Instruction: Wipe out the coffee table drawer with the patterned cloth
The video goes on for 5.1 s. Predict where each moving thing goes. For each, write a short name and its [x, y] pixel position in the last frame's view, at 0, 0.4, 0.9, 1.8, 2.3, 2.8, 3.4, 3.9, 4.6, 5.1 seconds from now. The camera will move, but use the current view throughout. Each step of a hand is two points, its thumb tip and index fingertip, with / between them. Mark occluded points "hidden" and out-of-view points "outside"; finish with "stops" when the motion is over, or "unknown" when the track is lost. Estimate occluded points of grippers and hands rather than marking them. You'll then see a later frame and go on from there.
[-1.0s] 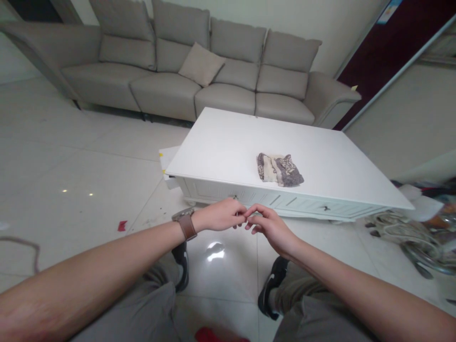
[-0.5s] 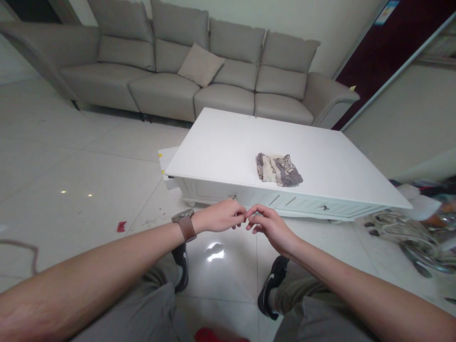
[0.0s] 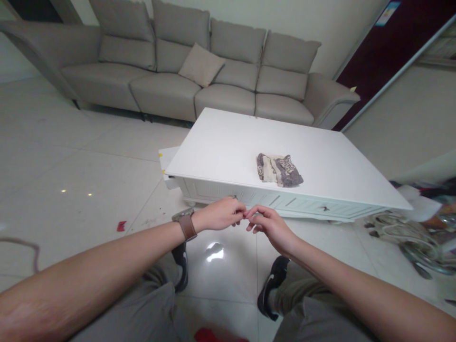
white-fronted wooden drawer: [231, 192] [231, 192] [231, 192] [231, 192] [231, 192] [231, 192] [234, 199] [240, 202] [240, 207] [236, 209]
left hand: [244, 215]/[244, 225] [246, 212]/[246, 221] [244, 212]/[242, 221] [242, 213]/[242, 222] [240, 211]/[237, 220] [228, 211]/[234, 202] [236, 209]/[237, 202] [238, 218]/[237, 209] [238, 214]/[242, 211] [224, 213]/[225, 215]
right hand: [248, 219]/[249, 219] [250, 219]/[251, 217] [247, 221]/[248, 220] [249, 226]/[247, 225] [249, 223]/[245, 218] [268, 193]/[266, 188] [280, 199]/[278, 195] [274, 199]/[272, 195] [257, 193]/[258, 190] [253, 192]/[252, 189]

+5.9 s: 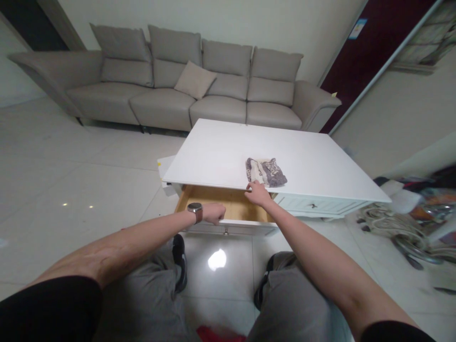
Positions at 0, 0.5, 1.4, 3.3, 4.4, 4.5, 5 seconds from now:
patterned brown and cream cloth: [266, 172] [266, 172] [266, 172] [218, 179] [223, 183] [223, 182] [238, 185]
white-fronted wooden drawer: [224, 212] [225, 213] [224, 224] [216, 227] stops
left hand: [216, 222]/[215, 224] [215, 228]/[216, 228] [213, 251]/[215, 249] unknown
right hand: [247, 194]/[247, 191] [248, 193]/[248, 190] [252, 187]/[252, 177] [233, 194]/[231, 182] [228, 197]/[229, 189] [227, 198]/[229, 188] [241, 185]/[243, 183]

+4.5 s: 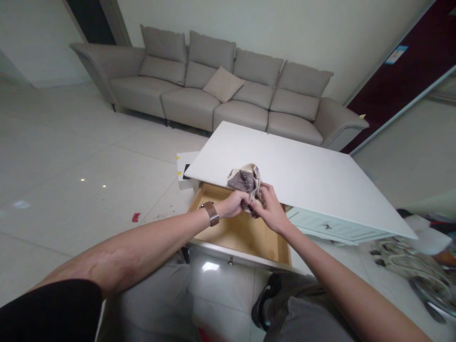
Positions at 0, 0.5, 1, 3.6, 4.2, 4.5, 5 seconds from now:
patterned brown and cream cloth: [247, 186] [259, 191] [252, 194] [253, 199] [255, 197] [254, 196] [245, 203]
left hand: [250, 204]/[260, 200] [257, 210]/[260, 196] [254, 197]/[248, 180] [249, 197]/[247, 197] [253, 197]/[252, 202] [255, 200]/[255, 196] [246, 202]/[248, 191]
right hand: [251, 203]/[252, 193] [263, 193]/[265, 190] [257, 195]/[257, 191] [262, 192]/[256, 192] [256, 194]/[259, 189] [256, 193]/[258, 194] [251, 200]/[249, 201]

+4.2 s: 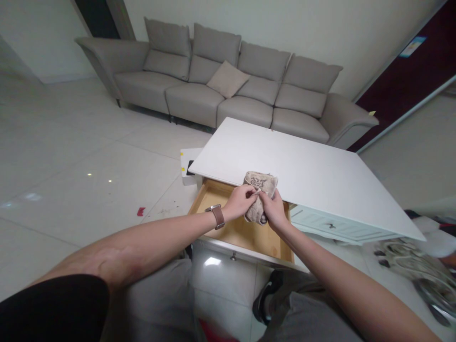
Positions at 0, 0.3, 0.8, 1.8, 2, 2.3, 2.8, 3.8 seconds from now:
patterned brown and cream cloth: [259, 195] [258, 193] [248, 200] [269, 203] [269, 203] [239, 203] [230, 201] [219, 199]
left hand: [257, 195]/[256, 199] [259, 197]/[259, 193] [250, 199]/[252, 188] [255, 223]/[273, 196] [252, 212]/[270, 196] [236, 201]/[244, 193] unknown
right hand: [260, 191]/[263, 187] [261, 191]/[262, 191] [255, 197]/[253, 198] [267, 196]/[267, 191] [266, 195]/[265, 191] [270, 195]/[273, 194] [282, 201]/[282, 198] [286, 230]/[286, 228]

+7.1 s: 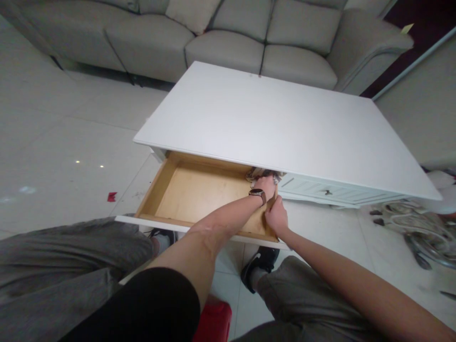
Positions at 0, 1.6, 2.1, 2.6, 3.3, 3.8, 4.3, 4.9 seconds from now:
patterned brown and cream cloth: hidden [252, 191] [199, 182] [189, 198] [193, 194] [222, 200] [250, 207] [221, 193]

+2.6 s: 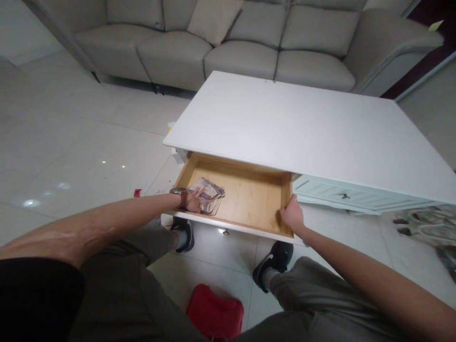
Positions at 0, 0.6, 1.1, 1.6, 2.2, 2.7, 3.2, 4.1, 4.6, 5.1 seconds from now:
patterned brown and cream cloth: [206, 196] [210, 192] [237, 199] [264, 207] [236, 192] [250, 198] [265, 204] [228, 176] [207, 178] [208, 187]
left hand: [199, 213]/[209, 200] [221, 203]/[220, 195] [242, 215]/[246, 205] [272, 226]/[275, 216] [246, 207]/[247, 196] unknown

